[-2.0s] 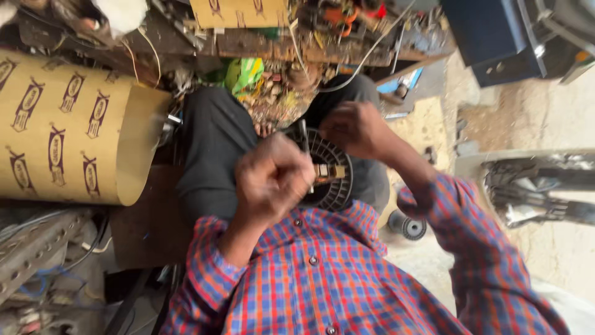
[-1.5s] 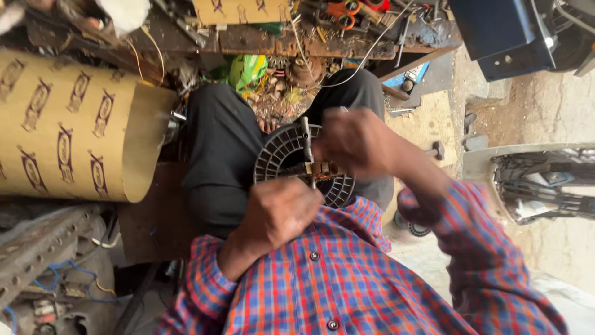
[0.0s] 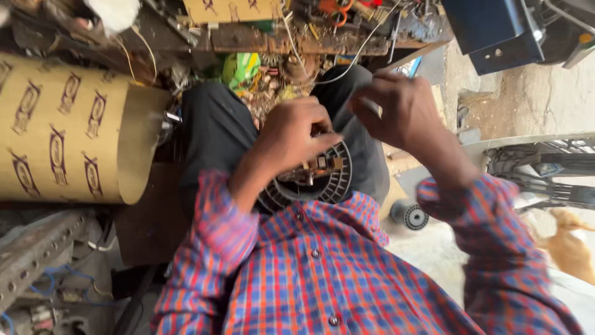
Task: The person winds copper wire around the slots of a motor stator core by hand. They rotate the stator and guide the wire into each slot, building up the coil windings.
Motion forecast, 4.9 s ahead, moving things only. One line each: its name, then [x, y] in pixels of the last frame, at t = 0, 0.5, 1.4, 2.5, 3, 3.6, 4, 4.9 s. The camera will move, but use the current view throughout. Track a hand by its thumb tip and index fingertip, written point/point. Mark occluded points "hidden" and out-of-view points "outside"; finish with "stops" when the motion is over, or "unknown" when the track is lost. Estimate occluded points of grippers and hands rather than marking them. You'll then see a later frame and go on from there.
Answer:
thin copper wire: [345, 123] [316, 139] [331, 183] [331, 186] [340, 122] [334, 124] [309, 147] [331, 178]
left hand: [338, 140]/[328, 132] [303, 156]/[293, 159] [326, 137]/[321, 130] [313, 146]/[308, 138] [332, 138]/[317, 131] [324, 147]/[313, 142] [312, 199]/[312, 184] [323, 188]/[325, 167]
right hand: [353, 113]/[355, 108] [337, 115]/[329, 112] [350, 201]/[351, 197] [351, 216]/[346, 208] [348, 126]/[347, 120] [345, 118]/[339, 114] [321, 144]/[315, 138] [353, 175]/[343, 170]

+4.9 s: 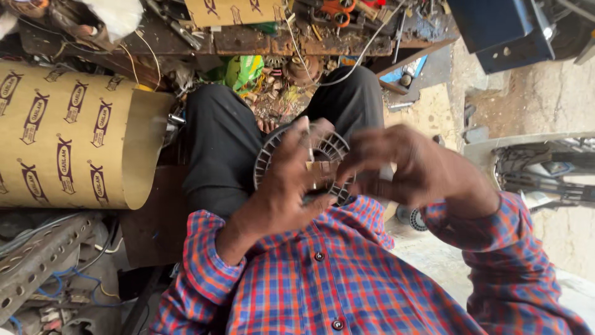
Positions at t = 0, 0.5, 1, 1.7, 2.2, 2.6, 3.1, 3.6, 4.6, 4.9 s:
thin copper wire: [337, 181] [353, 129] [322, 142] [344, 126] [314, 177] [314, 179] [356, 124] [315, 153] [316, 140] [345, 129]
left hand: [328, 191]/[330, 170] [342, 140]/[331, 130] [319, 166]/[310, 164] [328, 143]/[318, 141] [313, 191]/[308, 183] [326, 195]/[323, 191] [332, 142]/[320, 135] [310, 183]/[304, 183] [323, 189]/[318, 185] [343, 147]/[329, 142]
right hand: [359, 177]/[348, 173] [360, 131]/[360, 126] [332, 130]/[329, 123] [352, 122]/[350, 118] [325, 163]/[323, 155] [326, 178]/[325, 169] [373, 120]/[381, 116] [322, 144]/[317, 135] [335, 156]/[327, 142] [359, 123]/[360, 119]

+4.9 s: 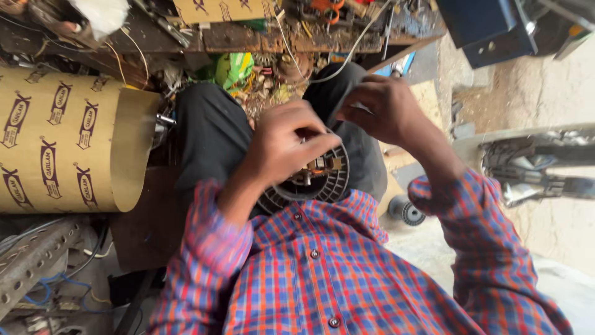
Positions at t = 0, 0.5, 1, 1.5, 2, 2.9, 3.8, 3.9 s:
thin copper wire: [336, 125] [312, 147] [315, 171] [322, 195] [348, 145] [313, 175] [343, 122] [332, 162]
left hand: [335, 142]/[321, 138] [309, 184]/[304, 181] [320, 195]/[323, 185] [326, 130]/[325, 123] [337, 136]/[329, 126] [314, 192]/[308, 183] [335, 133]/[325, 128] [329, 137]/[326, 128]
right hand: [350, 119]/[350, 115] [320, 133]/[317, 125] [334, 172]/[320, 169] [347, 207]/[345, 201] [356, 143]/[355, 135] [327, 173]/[323, 165] [347, 126]/[345, 123] [346, 170]/[341, 169]

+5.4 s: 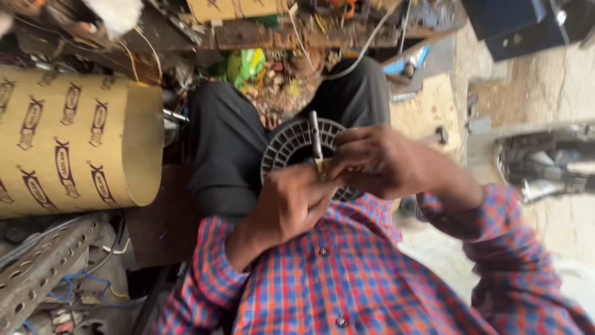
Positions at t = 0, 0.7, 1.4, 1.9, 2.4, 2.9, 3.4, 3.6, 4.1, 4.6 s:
thin copper wire: [328, 175] [326, 142] [328, 142] [328, 167] [333, 197] [356, 139] [332, 132] [344, 165] [340, 175] [346, 123]
left hand: [331, 186]/[331, 174] [315, 172]/[309, 169] [316, 171]/[310, 170] [327, 193]/[332, 184] [332, 133]/[328, 127] [348, 139]/[337, 129] [308, 154]/[300, 156] [349, 142]/[343, 131] [326, 188]/[327, 160] [344, 131]/[330, 130]
right hand: [340, 188]/[334, 182] [333, 128]/[333, 121] [341, 125]/[337, 119] [341, 169]/[334, 162] [352, 218]/[355, 213] [366, 140]/[364, 134] [351, 115]/[344, 108] [362, 172]/[362, 170] [358, 176]/[354, 174] [353, 122]/[352, 117]

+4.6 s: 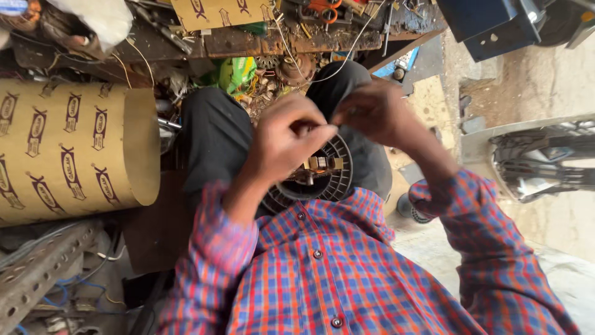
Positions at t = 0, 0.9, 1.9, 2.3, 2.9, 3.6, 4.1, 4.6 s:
thin copper wire: [334, 124] [326, 193] [325, 127] [321, 171] [346, 126] [340, 161] [341, 121] [315, 145]
left hand: [330, 131]/[317, 131] [332, 138]/[329, 134] [309, 150]/[300, 148] [322, 184]/[318, 171] [336, 138]/[323, 129] [333, 144]/[326, 133] [338, 140]/[327, 135] [312, 180]/[305, 178]
right hand: [341, 124]/[340, 119] [343, 208]/[339, 207] [335, 111]/[334, 105] [329, 176]/[322, 172] [353, 124]/[355, 120] [355, 160]/[351, 159] [344, 120]/[343, 115] [321, 130]/[315, 125]

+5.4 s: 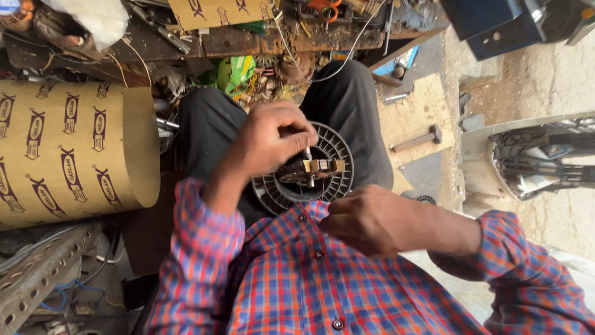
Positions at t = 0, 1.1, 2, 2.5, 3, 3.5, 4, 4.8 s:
thin copper wire: [322, 203] [350, 134] [323, 180] [323, 201] [342, 144] [328, 179] [345, 151] [344, 160]
left hand: [318, 142]/[317, 135] [337, 142]/[327, 131] [316, 204]/[322, 192] [319, 141]/[321, 137] [333, 140]/[321, 128] [311, 193]/[309, 175] [317, 134]/[309, 129] [337, 146]/[327, 136]
right hand: [344, 224]/[336, 217] [354, 140]/[353, 133] [327, 186]/[316, 180] [343, 216]/[336, 209] [355, 151]/[349, 148] [345, 183]/[341, 178] [363, 147]/[361, 145] [355, 162]/[349, 160]

